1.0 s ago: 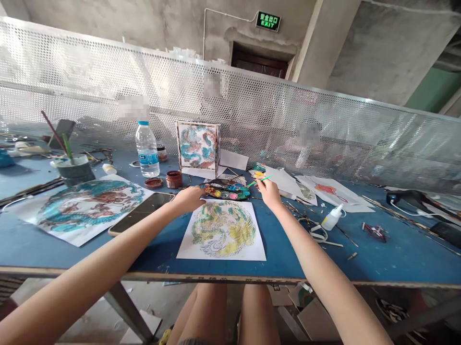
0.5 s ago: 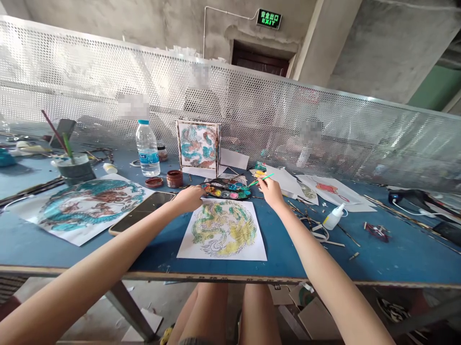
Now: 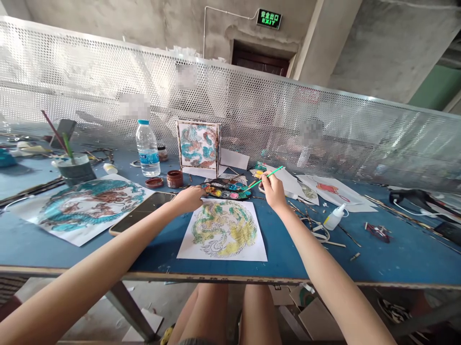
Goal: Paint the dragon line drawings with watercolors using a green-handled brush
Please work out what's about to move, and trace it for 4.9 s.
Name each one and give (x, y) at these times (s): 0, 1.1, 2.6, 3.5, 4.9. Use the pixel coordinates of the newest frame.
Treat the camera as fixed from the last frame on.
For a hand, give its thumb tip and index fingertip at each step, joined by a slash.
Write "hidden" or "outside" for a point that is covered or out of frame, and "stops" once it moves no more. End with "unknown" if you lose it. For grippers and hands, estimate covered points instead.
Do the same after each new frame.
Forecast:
green-handled paintbrush: (262, 180) (245, 199) (244, 201) (242, 201) (246, 194)
right hand: (262, 177)/(259, 181) (242, 196)/(240, 201) (241, 198)/(240, 205) (240, 199)/(238, 205) (241, 196)/(240, 201)

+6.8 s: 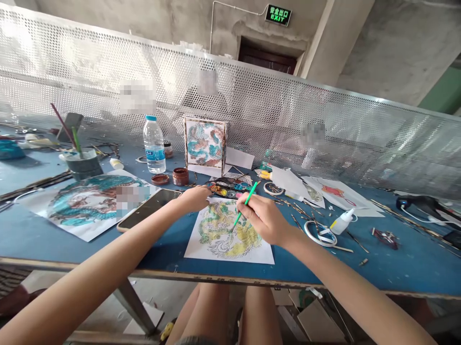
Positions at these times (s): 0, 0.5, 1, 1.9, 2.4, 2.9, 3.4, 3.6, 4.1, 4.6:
green-handled paintbrush: (243, 207) (238, 222) (233, 225) (220, 226) (220, 227) (224, 226) (228, 229) (223, 232) (218, 225) (222, 231)
right hand: (240, 205)/(238, 212) (234, 221)/(231, 227) (231, 224)/(227, 229) (215, 225)/(216, 230) (215, 229)/(214, 234) (219, 227)/(217, 232) (222, 231)/(219, 236) (217, 236)/(215, 241) (212, 229)/(212, 235) (215, 233)/(213, 237)

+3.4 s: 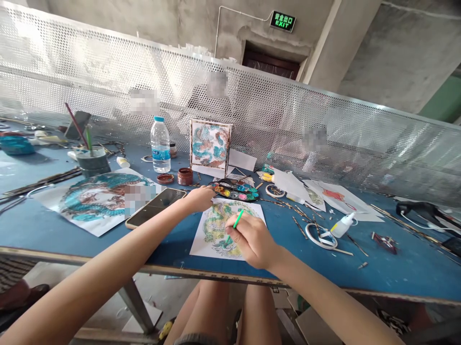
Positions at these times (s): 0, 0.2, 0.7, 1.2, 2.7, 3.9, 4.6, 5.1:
green-handled paintbrush: (234, 227) (230, 230) (225, 224) (229, 228) (233, 230) (241, 232) (252, 226) (253, 224)
right hand: (229, 229)/(226, 234) (225, 234)/(222, 238) (220, 226)/(219, 233) (223, 230)/(220, 235) (228, 231)/(227, 238) (237, 230)/(233, 236) (251, 223)/(248, 232) (253, 217)/(252, 227)

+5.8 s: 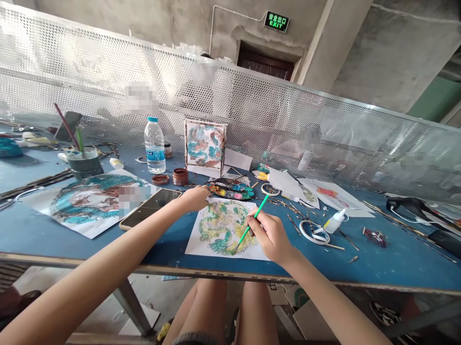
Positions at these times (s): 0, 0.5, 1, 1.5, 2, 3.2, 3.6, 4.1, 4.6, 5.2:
green-handled paintbrush: (250, 225) (255, 223) (261, 220) (258, 221) (255, 223) (250, 219) (250, 216) (266, 184) (246, 192) (239, 182)
right hand: (251, 216)/(251, 226) (254, 216)/(255, 226) (259, 215)/(259, 224) (255, 220)/(252, 227) (252, 220)/(252, 230) (249, 216)/(249, 227) (252, 209)/(249, 216) (262, 184)/(257, 183) (244, 191)/(239, 193) (238, 183)/(234, 184)

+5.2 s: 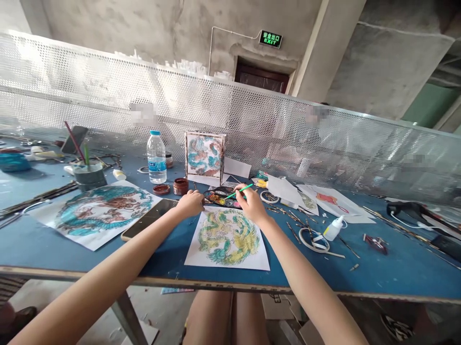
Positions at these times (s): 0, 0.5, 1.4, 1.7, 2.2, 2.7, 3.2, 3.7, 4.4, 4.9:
green-handled paintbrush: (238, 192) (255, 184) (257, 185) (256, 187) (259, 189) (242, 195) (233, 201) (231, 203) stops
yellow-green dragon drawing sheet: (228, 237) (228, 237) (239, 248) stops
left hand: (203, 209)/(203, 204) (204, 210)/(203, 206) (211, 215)/(213, 208) (208, 207)/(211, 203) (208, 208)/(210, 203) (211, 217)/(213, 206) stops
right hand: (237, 192)/(233, 193) (257, 181)/(253, 183) (256, 182)/(251, 187) (257, 183)/(254, 187) (258, 187)/(254, 189) (243, 190)/(239, 195) (232, 197)/(230, 202) (229, 202)/(225, 206) (228, 202)/(225, 207) (227, 204)/(224, 210)

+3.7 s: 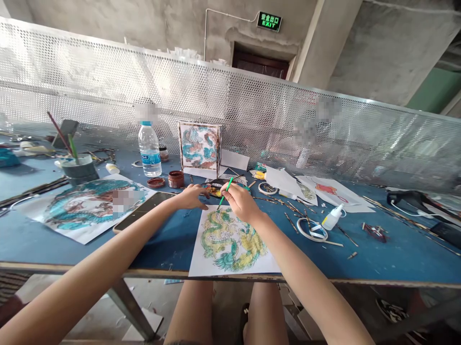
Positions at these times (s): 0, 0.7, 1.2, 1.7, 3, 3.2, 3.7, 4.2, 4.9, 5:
green-handled paintbrush: (225, 194) (225, 194) (223, 196) (224, 195) (226, 194) (238, 187) (228, 190) stops
right hand: (222, 192)/(219, 197) (222, 193)/(219, 198) (220, 194)/(218, 201) (221, 194)/(219, 201) (223, 193)/(224, 202) (234, 184)/(233, 193) (226, 188)/(223, 192) stops

